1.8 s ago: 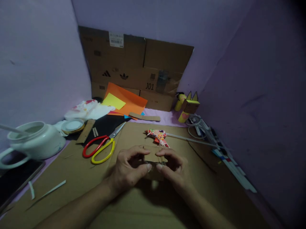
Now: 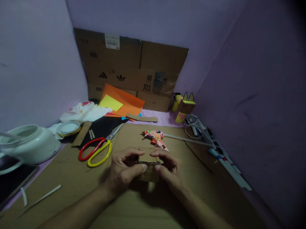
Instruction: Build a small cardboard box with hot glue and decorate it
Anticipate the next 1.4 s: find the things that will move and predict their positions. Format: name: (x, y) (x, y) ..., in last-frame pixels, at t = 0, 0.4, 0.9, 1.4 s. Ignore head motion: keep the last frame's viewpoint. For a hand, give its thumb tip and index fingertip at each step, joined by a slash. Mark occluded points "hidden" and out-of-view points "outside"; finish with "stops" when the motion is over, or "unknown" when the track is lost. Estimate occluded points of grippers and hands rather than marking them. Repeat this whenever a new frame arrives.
small cardboard box: (150, 167) (151, 165) (149, 163) (155, 157)
right hand: (155, 166)/(151, 156) (156, 167)/(151, 158) (157, 168)/(152, 158) (163, 158)/(158, 149)

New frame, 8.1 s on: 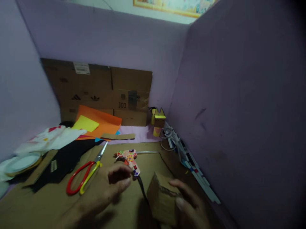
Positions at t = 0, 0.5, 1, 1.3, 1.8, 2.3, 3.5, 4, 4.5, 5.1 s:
small cardboard box: hidden (110, 197) (110, 203) (108, 206) (107, 204) (109, 190) (112, 202) outside (112, 199) (113, 193)
left hand: (131, 177)/(132, 174) (106, 198)/(111, 178) (106, 201)/(111, 186) (101, 204)/(108, 186) (102, 208)/(108, 187) (106, 207)/(111, 168) (102, 217)/(118, 187) (106, 205)/(115, 194) (105, 211)/(117, 182) (108, 213)/(119, 181)

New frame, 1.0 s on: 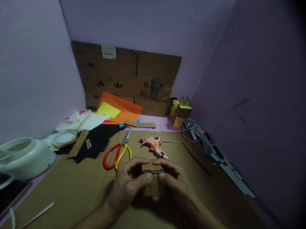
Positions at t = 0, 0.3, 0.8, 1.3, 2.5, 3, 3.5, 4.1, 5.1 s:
small cardboard box: (153, 179) (152, 180) (153, 178) (151, 168) (150, 179) (156, 199) (155, 175) (153, 171) (154, 169)
left hand: (151, 176)/(150, 164) (147, 178)/(148, 164) (149, 181)/(151, 165) (149, 181)/(147, 149) (142, 190)/(153, 166) (154, 179)/(154, 172) (154, 184)/(155, 162) (153, 187)/(155, 161) (157, 186)/(153, 156)
right hand: (159, 176)/(155, 166) (160, 178)/(154, 166) (165, 178)/(159, 166) (166, 178)/(163, 157) (152, 193)/(149, 164) (157, 179)/(155, 160) (178, 163)/(162, 152) (152, 199)/(153, 160) (156, 188)/(156, 156)

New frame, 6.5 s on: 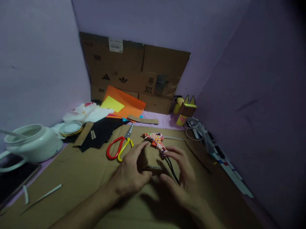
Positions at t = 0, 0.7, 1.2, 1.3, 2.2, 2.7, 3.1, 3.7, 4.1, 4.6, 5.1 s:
small cardboard box: (152, 159) (154, 164) (156, 170) (156, 170) (156, 167) (132, 141) (129, 139) (132, 143) stops
floral patterned hot glue gun: (154, 138) (154, 138) (154, 138) (154, 138) (154, 138) (153, 136) (164, 137) (162, 148) (162, 149) stops
left hand: (147, 170)/(149, 143) (154, 174)/(150, 145) (154, 174)/(160, 157) (154, 174)/(160, 156) (151, 171)/(149, 151) (131, 145)/(128, 131) (130, 143)/(125, 130) (133, 148)/(132, 134) stops
right hand: (160, 174)/(161, 157) (165, 173)/(158, 148) (161, 171)/(156, 162) (161, 170)/(156, 160) (162, 168)/(161, 154) (152, 145)/(154, 145) (163, 150)/(168, 155) (162, 161)/(159, 153) (161, 163)/(158, 157) (162, 165)/(157, 159) (162, 165)/(157, 162)

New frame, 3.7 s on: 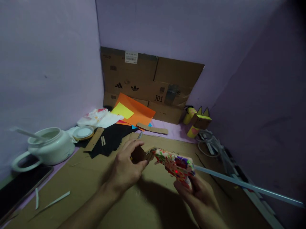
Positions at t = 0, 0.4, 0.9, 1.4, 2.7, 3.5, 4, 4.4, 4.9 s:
small cardboard box: (142, 155) (142, 155) (142, 156) (142, 156) (143, 157) (143, 156) (146, 154) (157, 169) (162, 174)
floral patterned hot glue gun: (175, 163) (175, 165) (175, 167) (175, 168) (176, 168) (177, 166) (180, 161) (168, 146) (166, 149)
left hand: (143, 159)/(144, 144) (143, 160)/(145, 145) (143, 160)/(145, 146) (143, 160)/(146, 146) (144, 161)/(146, 146) (145, 161)/(146, 146) (146, 161)/(144, 144) (156, 176)/(153, 156) (160, 184)/(160, 160)
right hand: (176, 179)/(171, 168) (175, 182)/(170, 172) (175, 183)/(169, 175) (175, 184)/(169, 179) (176, 185)/(169, 179) (177, 181)/(173, 181) (179, 178)/(177, 173) (172, 154)/(169, 153) (169, 195)/(166, 154)

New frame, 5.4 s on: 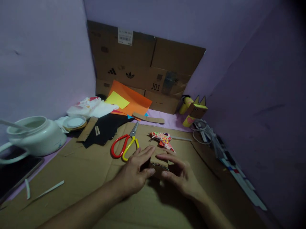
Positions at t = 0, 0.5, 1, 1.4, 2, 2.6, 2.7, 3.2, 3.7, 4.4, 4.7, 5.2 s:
small cardboard box: (158, 165) (160, 169) (165, 166) (158, 171) (157, 166) (157, 167) (157, 168) (157, 167) (153, 177) (155, 173) (160, 170) (156, 173)
left hand: (153, 170)/(158, 147) (151, 175)/(162, 160) (153, 175)/(160, 146) (153, 180)/(165, 156) (153, 175)/(158, 157) (154, 177)/(159, 160) (154, 177)/(158, 159) (155, 174)/(159, 160) (151, 184)/(155, 169) (149, 159)/(157, 162) (155, 180)/(155, 152) (151, 174)/(152, 157)
right hand: (161, 173)/(156, 157) (162, 179)/(162, 170) (172, 165)/(163, 146) (155, 171)/(159, 145) (160, 170)/(156, 151) (160, 170)/(155, 152) (160, 170)/(155, 152) (159, 171)/(156, 153) (162, 184)/(154, 156) (161, 191)/(157, 152) (162, 183)/(160, 160) (167, 185)/(161, 157)

